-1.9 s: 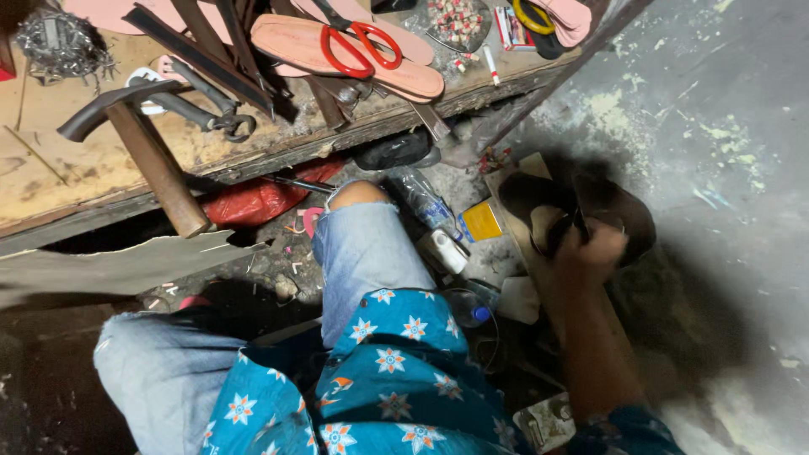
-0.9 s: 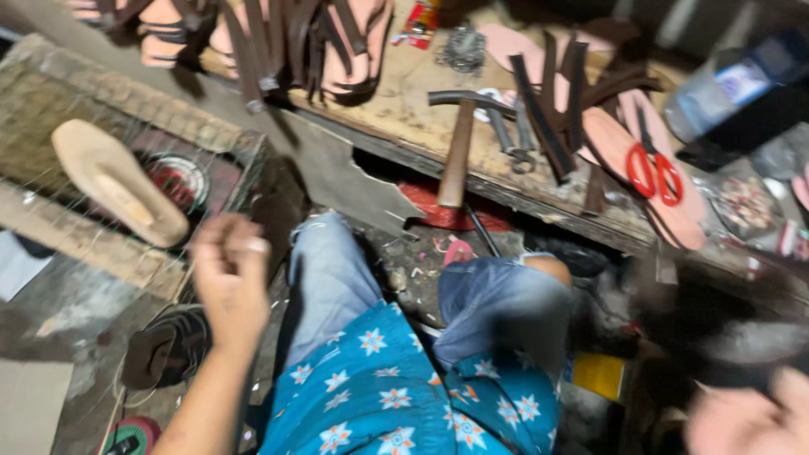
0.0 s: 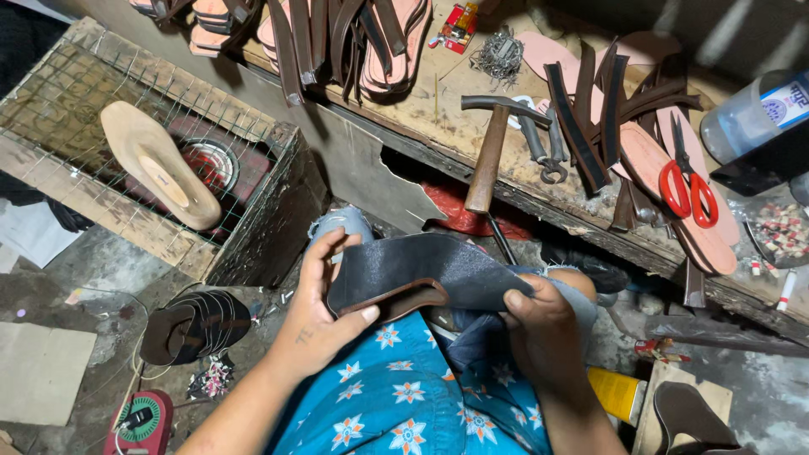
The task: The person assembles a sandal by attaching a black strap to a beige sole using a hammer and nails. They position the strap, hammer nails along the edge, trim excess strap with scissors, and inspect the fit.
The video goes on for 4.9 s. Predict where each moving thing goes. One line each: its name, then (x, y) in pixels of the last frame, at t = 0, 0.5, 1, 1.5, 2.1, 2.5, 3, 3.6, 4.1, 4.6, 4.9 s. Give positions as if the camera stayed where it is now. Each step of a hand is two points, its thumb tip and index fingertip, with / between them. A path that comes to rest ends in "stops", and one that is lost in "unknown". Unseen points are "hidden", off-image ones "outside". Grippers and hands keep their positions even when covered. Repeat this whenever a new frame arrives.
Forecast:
black leather shoe upper: (427, 272) (333, 242) (9, 325) (126, 231) hidden hidden hidden (187, 143) (187, 138) (188, 134) (167, 163)
left hand: (371, 313)/(341, 237) (252, 287)/(247, 251) outside/(3, 341) (139, 196)/(160, 199) (153, 191)/(157, 186) (154, 190)/(154, 183) (153, 194)/(144, 191) (140, 184)/(147, 175) (128, 192)/(141, 183) (143, 167)/(148, 161) (152, 198)/(150, 192)
right hand: (511, 293)/(484, 279) (512, 273)/(503, 260) (538, 269)/(546, 263) (530, 271)/(537, 266) (528, 266)/(536, 260) (528, 266)/(535, 261) (529, 265)/(536, 259) (527, 264)/(534, 261) (525, 263)/(532, 261) (521, 260)/(529, 258) (507, 254)/(515, 252)

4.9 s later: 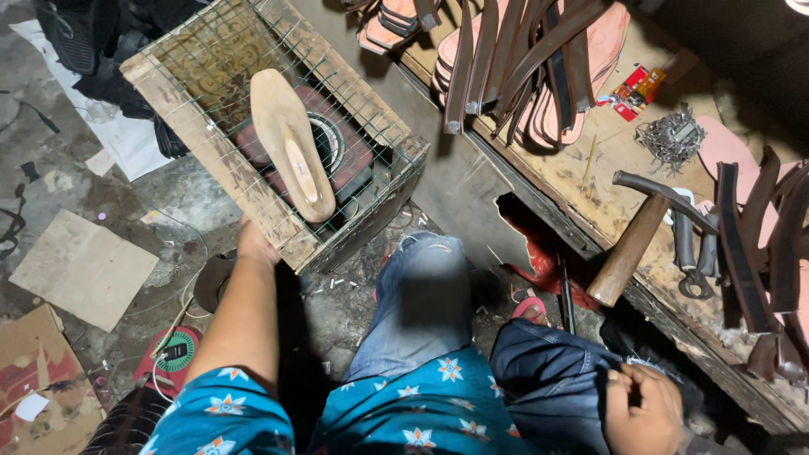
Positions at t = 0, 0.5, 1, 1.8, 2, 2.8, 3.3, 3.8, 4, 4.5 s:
black leather shoe upper: (293, 156) (244, 200) (191, 248) (451, 357) (490, 361) (620, 439) (657, 444) outside outside outside
wooden shoe last with pink insole: (292, 145) (292, 145) (292, 145) (292, 145) (292, 145) (283, 148) (286, 172) (498, 320) (520, 381) (516, 406)
left hand: (268, 187)/(267, 179) (253, 191)/(248, 184) (172, 239)/(170, 252) (363, 403)/(368, 333) (386, 373)/(390, 323) (311, 182)/(284, 163) (271, 233)/(272, 189) (440, 329)/(473, 297) (468, 381)/(512, 357) (523, 436)/(538, 344)
right hand: (612, 372)/(622, 373) (517, 361)/(529, 335) (464, 363)/(476, 321) (549, 372)/(542, 354) (607, 393)/(595, 368) outside outside outside outside outside

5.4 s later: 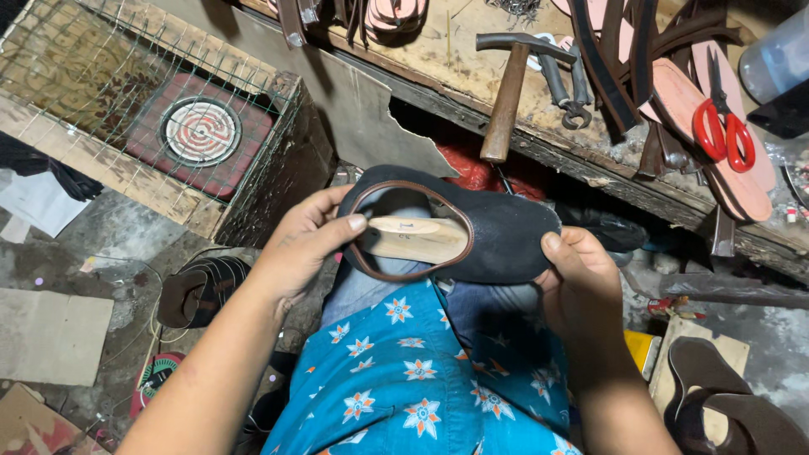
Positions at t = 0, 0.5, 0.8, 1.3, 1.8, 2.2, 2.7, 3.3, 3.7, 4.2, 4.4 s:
black leather shoe upper: (458, 230) (455, 246) (460, 249) (460, 249) (499, 251) (496, 249) (494, 248) (494, 248) (499, 244) (424, 214) (424, 196)
wooden shoe last with pink insole: (423, 238) (423, 238) (423, 238) (437, 249) (486, 246) (483, 243) (480, 241) (478, 242) (471, 242) (394, 235) (375, 236)
left hand: (358, 220)/(367, 197) (367, 214)/(358, 216) (371, 225)/(367, 229) (363, 237)/(365, 225) (420, 222)/(421, 220) (413, 222)/(418, 218) (404, 214)/(414, 218) (406, 222)/(411, 217) (378, 238)/(390, 231) (480, 284)/(431, 207) (462, 242)/(416, 185)
right hand: (554, 242)/(548, 235) (538, 253)/(539, 257) (536, 258)/(538, 263) (546, 267)/(548, 268) (579, 268)/(581, 273) (577, 267)/(581, 273) (578, 265)/(580, 268) (575, 266)/(578, 268) (601, 242)/(600, 244) (462, 213)/(477, 223) (442, 221)/(450, 222)

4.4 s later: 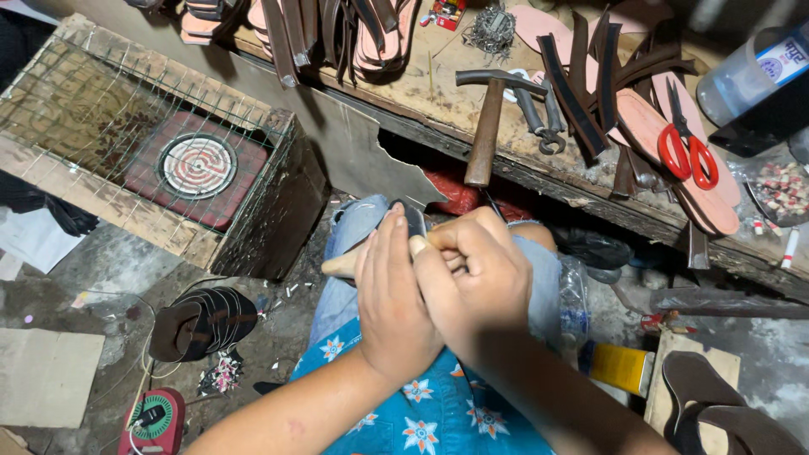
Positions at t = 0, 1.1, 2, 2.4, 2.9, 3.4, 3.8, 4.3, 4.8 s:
black leather shoe upper: (407, 221) (358, 187) (353, 198) (352, 190) (344, 160) (368, 193) (426, 250) (434, 272) (435, 270)
wooden shoe last with pink insole: (360, 259) (361, 230) (351, 225) (350, 217) (351, 192) (375, 211) (391, 238) (408, 262) (405, 257)
metal pincers: (542, 116) (542, 116) (540, 110) (568, 106) (579, 245) (555, 263) (511, 307) (525, 348) (519, 341)
left hand: (445, 263)/(399, 211) (364, 236)/(371, 189) (346, 215)/(342, 180) (344, 202)/(337, 167) (347, 183)/(337, 141) (383, 220)/(381, 179) (442, 283)/(458, 237) (468, 336)/(497, 293) (470, 333)/(498, 291)
right hand: (425, 243)/(432, 245) (397, 197)/(405, 195) (536, 146)/(558, 126) (582, 116)/(596, 104) (604, 218)/(594, 205) (522, 266)/(517, 262) (505, 351)/(485, 315) (522, 390)/(512, 330) (517, 375)/(516, 328)

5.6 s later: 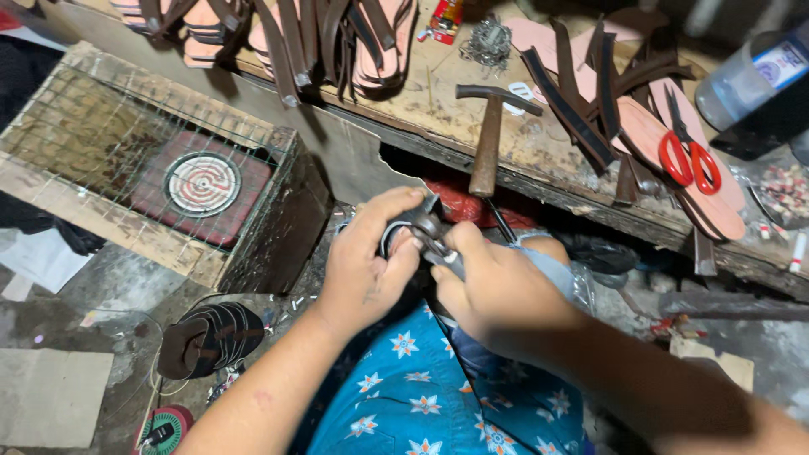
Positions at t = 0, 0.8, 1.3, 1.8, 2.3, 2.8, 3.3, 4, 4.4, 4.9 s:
black leather shoe upper: (404, 225) (367, 175) (364, 212) (355, 190) (363, 180) (376, 188) (469, 267) (481, 267) (422, 187) (350, 192)
wooden shoe last with pink insole: (402, 243) (381, 189) (384, 232) (377, 214) (378, 215) (386, 220) (449, 293) (455, 293) (419, 213) (361, 220)
metal pincers: (436, 250) (376, 203) (388, 268) (387, 255) (448, 305) (500, 347) (544, 382) (544, 382) (544, 382) hidden
hammer with wooden handle: (489, 139) (489, 139) (489, 139) (489, 139) (489, 139) (505, 120) (634, 287) (576, 296) (552, 175) (534, 155)
left hand: (410, 241)/(414, 199) (346, 180)/(357, 156) (355, 218)/(361, 198) (350, 196)/(346, 185) (352, 193)/(347, 166) (392, 224)/(373, 185) (499, 269)/(500, 261) (504, 268)/(499, 264) (416, 191)/(420, 159) (360, 205)/(346, 175)
right hand: (441, 279)/(457, 250) (380, 230)/(392, 188) (394, 285)/(407, 258) (399, 275)/(401, 241) (514, 347)/(508, 312) (507, 158)/(495, 159) (595, 312)/(611, 292) (555, 315)/(568, 310) (547, 214)/(560, 177) (529, 193)/(550, 163)

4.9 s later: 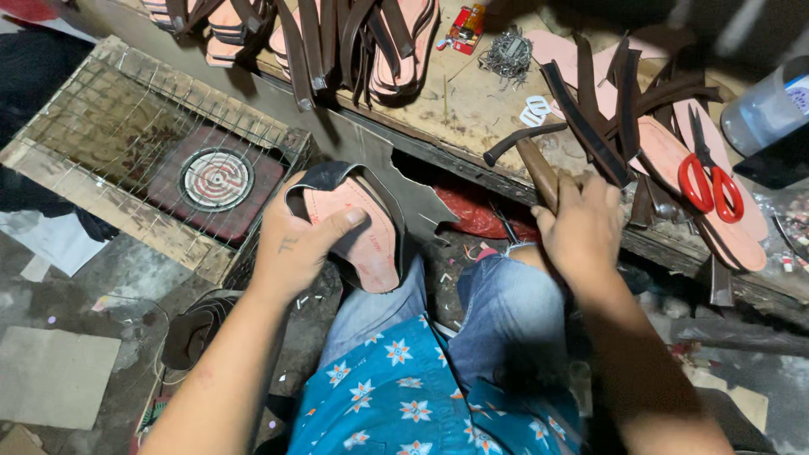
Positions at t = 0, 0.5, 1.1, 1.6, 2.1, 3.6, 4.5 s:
black leather shoe upper: (348, 202) (372, 258) (381, 280) (388, 300) (378, 281) (365, 253) (430, 266)
wooden shoe last with pink insole: (356, 231) (377, 255) (379, 261) (386, 275) (376, 263) (367, 250) (431, 271)
metal pincers: hidden hidden (558, 368) (462, 349) (449, 329) (433, 314) (406, 290)
left hand: (357, 216)/(345, 185) (394, 287)/(392, 248) (394, 310)/(395, 267) (396, 327)/(404, 282) (396, 311)/(390, 258) (382, 273)/(374, 240) (372, 282)/(391, 249)
right hand: (536, 211)/(560, 182) (535, 413)/(551, 377) (543, 408)/(532, 348) (471, 363)/(456, 371) (437, 337)/(430, 340) (417, 313)/(408, 306) (407, 309)/(415, 286)

